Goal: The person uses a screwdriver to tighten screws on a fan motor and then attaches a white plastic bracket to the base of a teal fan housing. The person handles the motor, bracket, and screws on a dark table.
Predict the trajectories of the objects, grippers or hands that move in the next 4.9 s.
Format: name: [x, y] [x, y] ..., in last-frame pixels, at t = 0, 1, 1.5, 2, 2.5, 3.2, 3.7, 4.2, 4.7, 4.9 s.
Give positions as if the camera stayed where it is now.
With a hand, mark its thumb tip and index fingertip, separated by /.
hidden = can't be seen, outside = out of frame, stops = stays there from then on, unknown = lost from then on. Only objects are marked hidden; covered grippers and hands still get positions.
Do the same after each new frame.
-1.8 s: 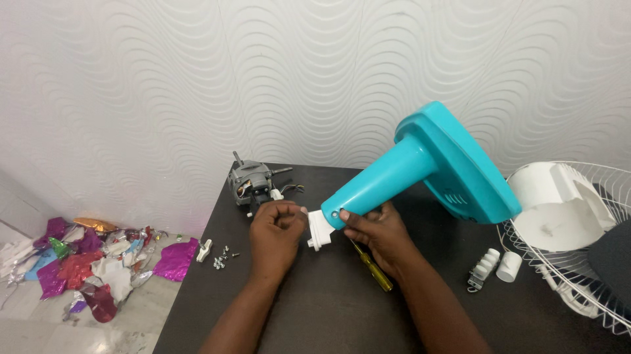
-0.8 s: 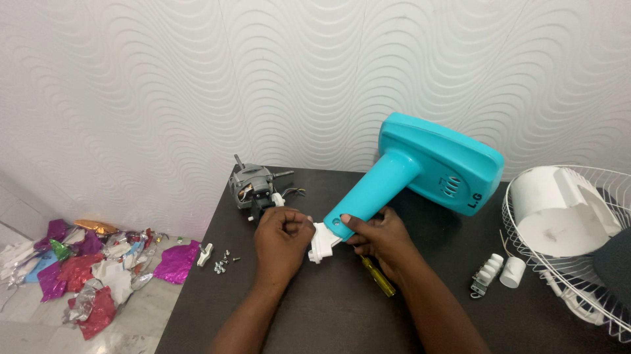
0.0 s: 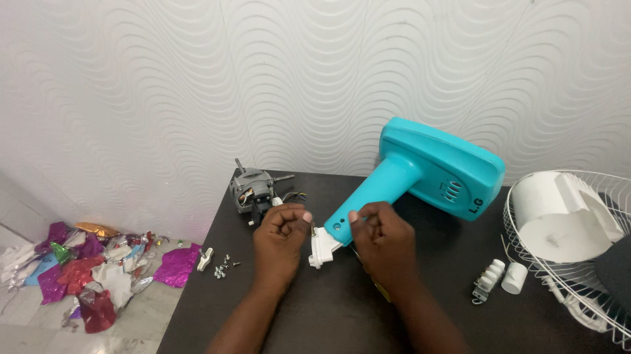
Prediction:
long metal bolt: [313, 227] [319, 221] [329, 223] stops
left hand: [309, 217]/[307, 212] [316, 222]/[317, 201] [318, 223]/[320, 218] [315, 223]/[318, 217] [318, 224]/[319, 218] [317, 222]/[320, 218] [323, 225]/[323, 221] [321, 225]/[321, 219] [322, 223]/[317, 220] [328, 229]/[321, 210]
right hand: [351, 218]/[360, 220] [320, 241]/[322, 219] [330, 235]/[334, 213] [333, 228]/[339, 206] [333, 224]/[341, 193] [333, 225]/[331, 216] [337, 226]/[336, 217] stops

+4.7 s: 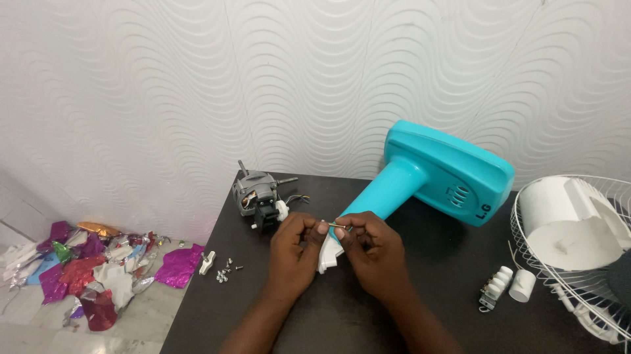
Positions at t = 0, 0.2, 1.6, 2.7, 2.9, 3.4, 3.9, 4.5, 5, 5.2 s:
white plastic bracket: [329, 253] [329, 253] [329, 253] [327, 250] [329, 248] [325, 244] [323, 240] [320, 238] stops
long metal bolt: [332, 224] [333, 224] [337, 225] [359, 224] [357, 225] [353, 229] [356, 225] hidden hidden hidden
left hand: [327, 227]/[322, 224] [333, 233]/[326, 214] [328, 227]/[326, 223] [353, 263]/[322, 219] [353, 261]/[326, 235] [342, 255]/[328, 221] [341, 249]/[325, 211] [337, 247]/[321, 209] [345, 247]/[322, 208] [346, 247]/[322, 208]
right hand: [338, 231]/[339, 224] [339, 229]/[341, 222] [340, 231]/[342, 224] [364, 210]/[364, 222] [360, 212]/[361, 221] [355, 217]/[355, 220] [359, 216]/[360, 217] [391, 206]/[386, 221] [364, 203]/[361, 223] [364, 204]/[358, 222]

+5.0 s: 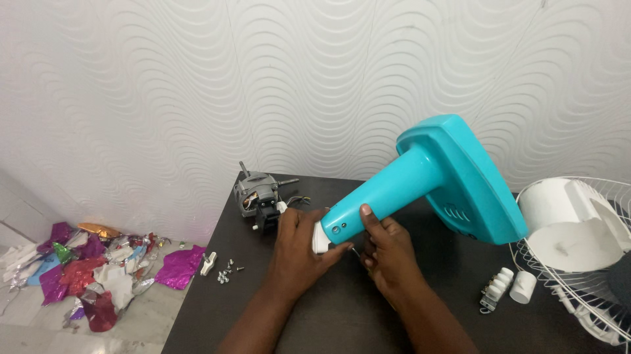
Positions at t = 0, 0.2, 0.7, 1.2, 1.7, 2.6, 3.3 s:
long metal bolt: hidden hidden hidden [395, 219] [337, 229] stops
right hand: [366, 204]/[362, 224] [365, 205]/[360, 223] [399, 218]/[392, 221] [382, 215]/[387, 205] [339, 234]/[345, 224] [348, 222]/[369, 230] [340, 224]/[369, 212]

